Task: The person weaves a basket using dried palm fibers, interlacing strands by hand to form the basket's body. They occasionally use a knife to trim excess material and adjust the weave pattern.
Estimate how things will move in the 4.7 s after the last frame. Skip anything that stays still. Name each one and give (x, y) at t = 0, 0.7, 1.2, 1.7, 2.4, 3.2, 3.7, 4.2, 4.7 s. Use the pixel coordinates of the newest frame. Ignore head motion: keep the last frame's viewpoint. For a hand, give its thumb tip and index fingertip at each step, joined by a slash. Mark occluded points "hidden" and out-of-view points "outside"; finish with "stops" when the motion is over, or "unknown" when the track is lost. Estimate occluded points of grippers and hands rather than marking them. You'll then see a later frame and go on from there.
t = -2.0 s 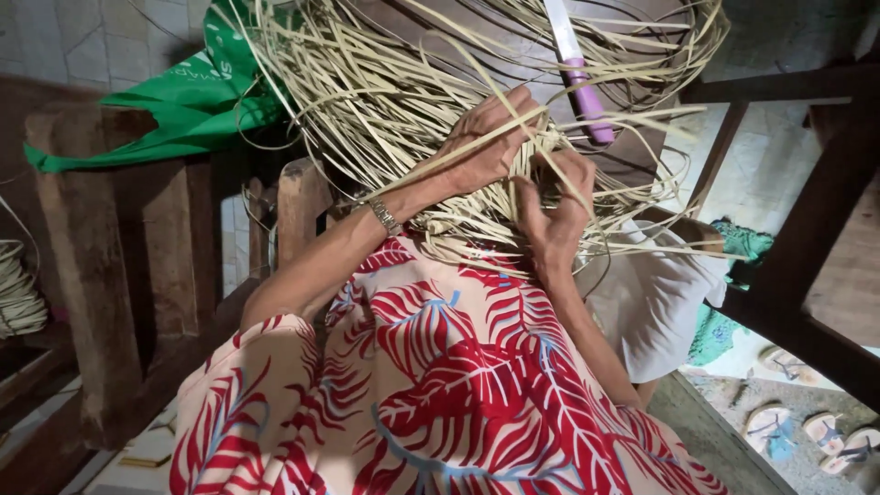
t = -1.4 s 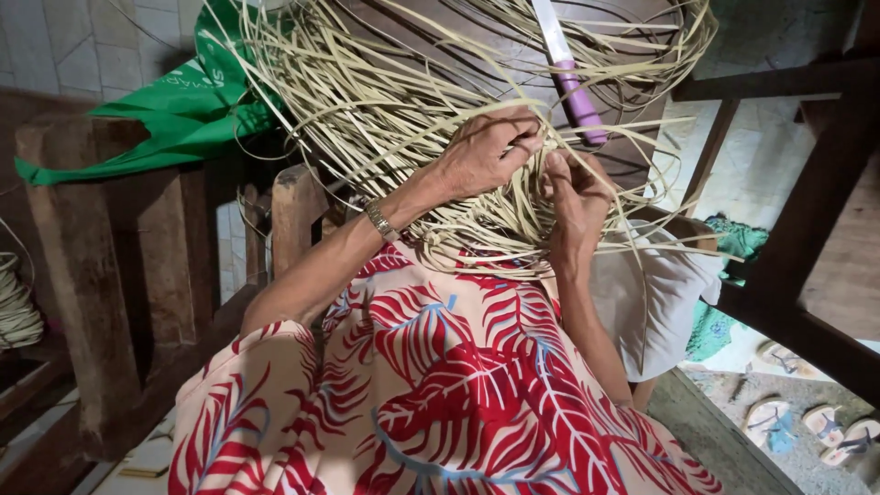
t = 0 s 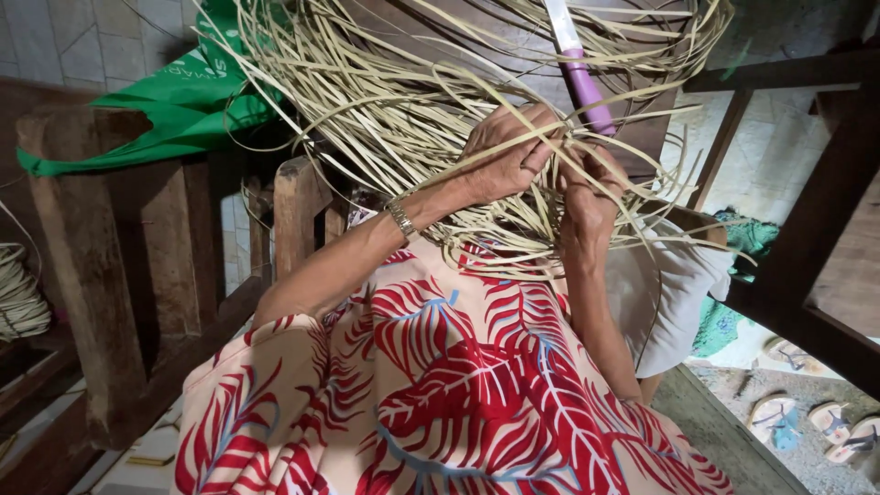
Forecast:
partly woven palm fiber basket: (514, 203) (533, 206) (530, 207) (537, 206) (540, 209) (545, 209) (546, 207) (542, 204) (538, 199)
left hand: (560, 144)/(550, 142) (529, 151)/(538, 145) (551, 146)/(549, 155) (554, 143)/(549, 151) (554, 149)/(562, 146) (558, 150)/(557, 151) (556, 155)/(557, 149) (560, 152)/(559, 159) (551, 151)/(538, 167)
right hand: (568, 154)/(569, 150) (558, 144)/(559, 132) (570, 170)/(572, 168) (555, 170)/(558, 174) (574, 144)/(579, 139) (569, 167)/(570, 166) (606, 150)/(617, 146) (561, 162)/(570, 157) outside

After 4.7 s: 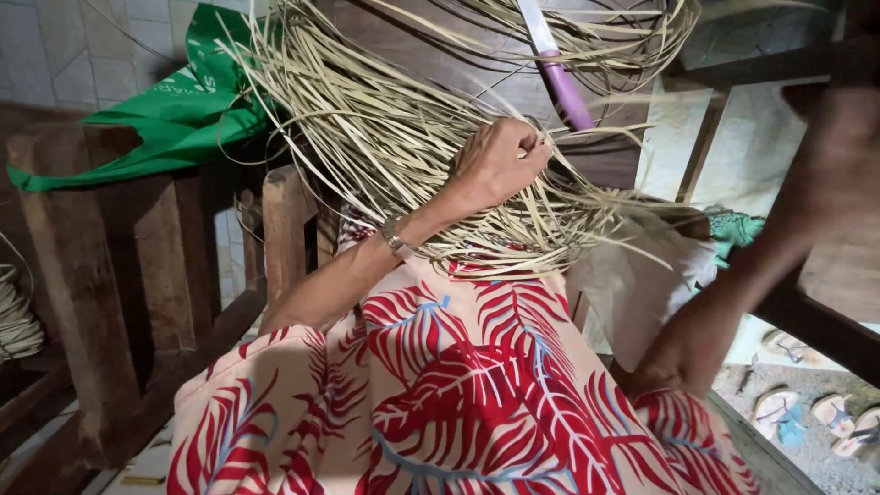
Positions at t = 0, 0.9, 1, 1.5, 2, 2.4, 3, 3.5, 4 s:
partly woven palm fiber basket: (525, 201) (525, 198) (528, 193) (540, 203) (533, 197) (537, 200) (524, 195) (541, 208) (542, 217)
left hand: (536, 154)/(523, 169) (553, 147)/(541, 167) (553, 141)/(534, 162) (572, 129)/(572, 111) (516, 151)/(523, 161) (517, 144)/(536, 146) (530, 143)/(530, 154) (531, 156)/(535, 168) (534, 157)/(550, 160)
right hand: (857, 119)/(871, 119) (752, 180)/(741, 174) (876, 224)/(853, 195) (684, 174)/(669, 194) (623, 145)/(624, 131) (550, 140)/(550, 137) (559, 159)/(557, 157) (568, 186)/(561, 189) (564, 186)/(563, 183)

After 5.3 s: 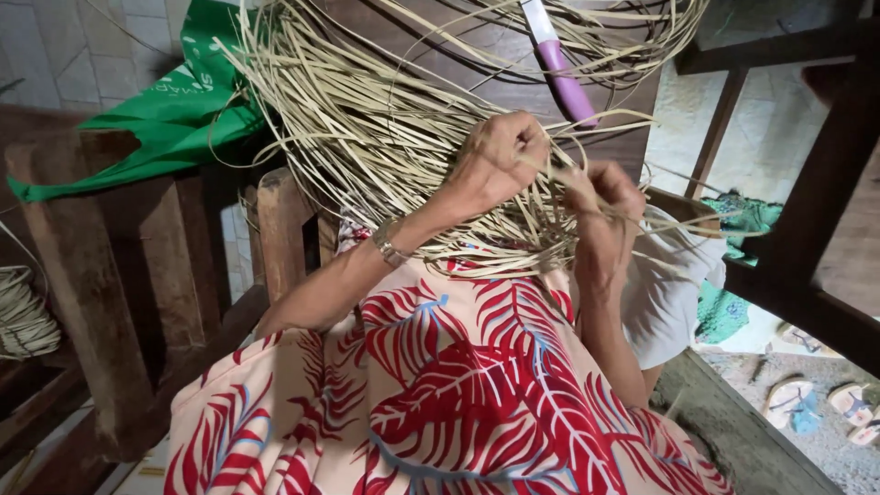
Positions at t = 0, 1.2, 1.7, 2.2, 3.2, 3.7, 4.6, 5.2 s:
partly woven palm fiber basket: (525, 209) (531, 218) (521, 209) (509, 183) (508, 172) (491, 172) (483, 127) (457, 104)
left hand: (537, 150)/(539, 157) (548, 167)/(553, 169) (541, 151)/(535, 164) (535, 107)/(533, 119) (499, 186)/(470, 157) (468, 196)/(461, 181) (454, 129)/(456, 117) (409, 105)/(415, 92)
right hand: (554, 182)/(555, 186) (641, 159)/(645, 161) (706, 210)/(685, 203) (776, 188)/(767, 168) (542, 146)/(537, 144) (492, 144)/(513, 148) (471, 200)/(489, 191) (422, 178)/(431, 131)

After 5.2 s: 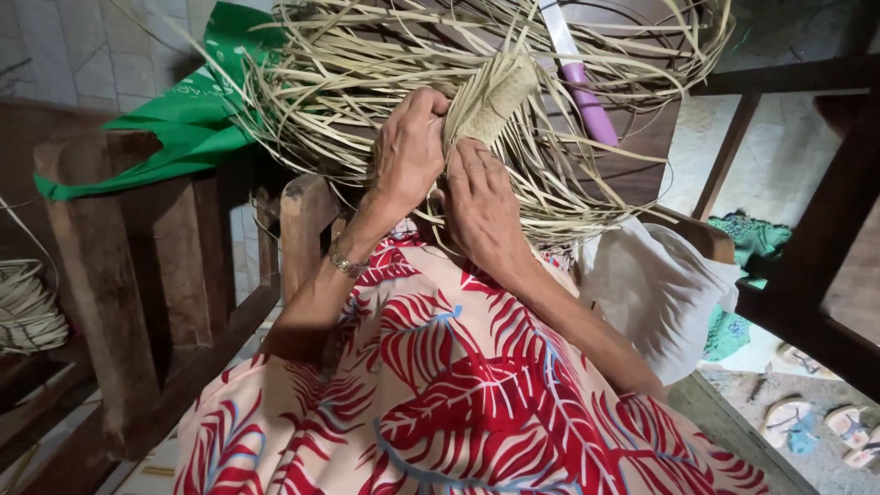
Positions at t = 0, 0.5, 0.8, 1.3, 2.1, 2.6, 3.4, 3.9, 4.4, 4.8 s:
partly woven palm fiber basket: (481, 124) (474, 125) (478, 135) (496, 142) (490, 151) (515, 152) (535, 193) (566, 152) (530, 155) (544, 171)
left hand: (433, 123)/(440, 111) (427, 125)/(427, 126) (430, 126)/(435, 134) (467, 151)/(460, 170) (463, 139)/(462, 168) (481, 158)/(479, 172) (422, 143)/(448, 138) unknown
right hand: (442, 194)/(453, 149) (433, 190)/(448, 151) (439, 225)/(456, 178) (493, 192)/(523, 147) (438, 256)/(466, 239) (473, 215)/(492, 210) (535, 303)/(546, 292) (560, 219)/(550, 198) (515, 236)/(512, 214) (515, 247)/(511, 224)

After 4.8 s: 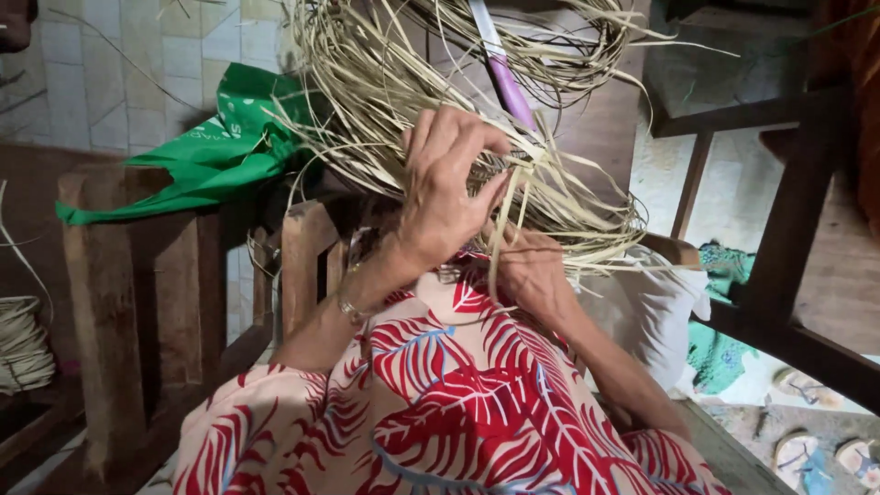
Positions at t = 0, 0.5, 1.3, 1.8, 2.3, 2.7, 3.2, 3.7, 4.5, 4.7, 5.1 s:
partly woven palm fiber basket: (517, 182) (515, 196) (489, 200) (484, 204) (486, 221) (488, 224) (504, 224) (507, 232) (504, 224) (505, 230) (515, 221)
left hand: (510, 175)/(510, 156) (509, 181)/(506, 186) (486, 192)/(483, 202) (487, 209)/(481, 210) (499, 213)/(492, 212) (498, 237)/(496, 231) (508, 217)/(507, 210) (518, 219)/(509, 219) (520, 218)/(506, 221) (518, 216)/(509, 221) (513, 209)/(504, 217)
right hand: (498, 260)/(493, 239) (511, 309)/(524, 256) (496, 216)/(517, 183) (482, 219)/(490, 186) (508, 251)/(511, 241) (492, 219)/(501, 197) (546, 214)/(548, 201) (534, 238)/(546, 233) (503, 270)/(502, 263) (528, 241)/(544, 211) (456, 281)/(449, 260)

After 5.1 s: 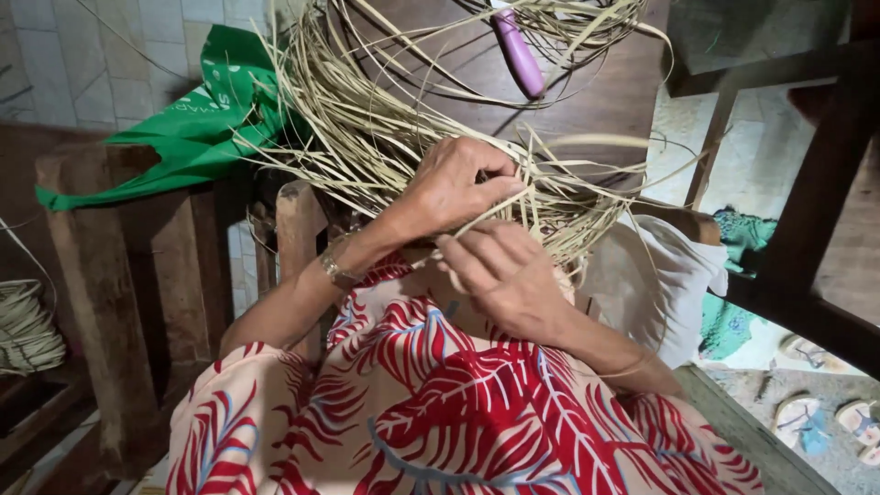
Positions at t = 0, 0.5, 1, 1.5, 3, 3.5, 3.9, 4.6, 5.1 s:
partly woven palm fiber basket: (520, 201) (524, 201) (525, 203) (509, 204) (520, 196) (525, 194) (502, 204) stops
left hand: (519, 187)/(509, 195) (523, 190)/(511, 197) (522, 193)/(518, 202) (505, 190)/(493, 200) (518, 196)/(509, 199) (523, 193)/(512, 197) (494, 202)/(490, 199) (496, 196)/(500, 195) (497, 194)/(511, 192)
right hand: (457, 267)/(448, 244) (447, 267)/(432, 244) (443, 269)/(426, 250) (519, 225)/(523, 220) (465, 244)/(451, 234) (472, 244)/(455, 225) (515, 216)/(518, 217) (534, 200)/(532, 203) (522, 198)/(524, 172)

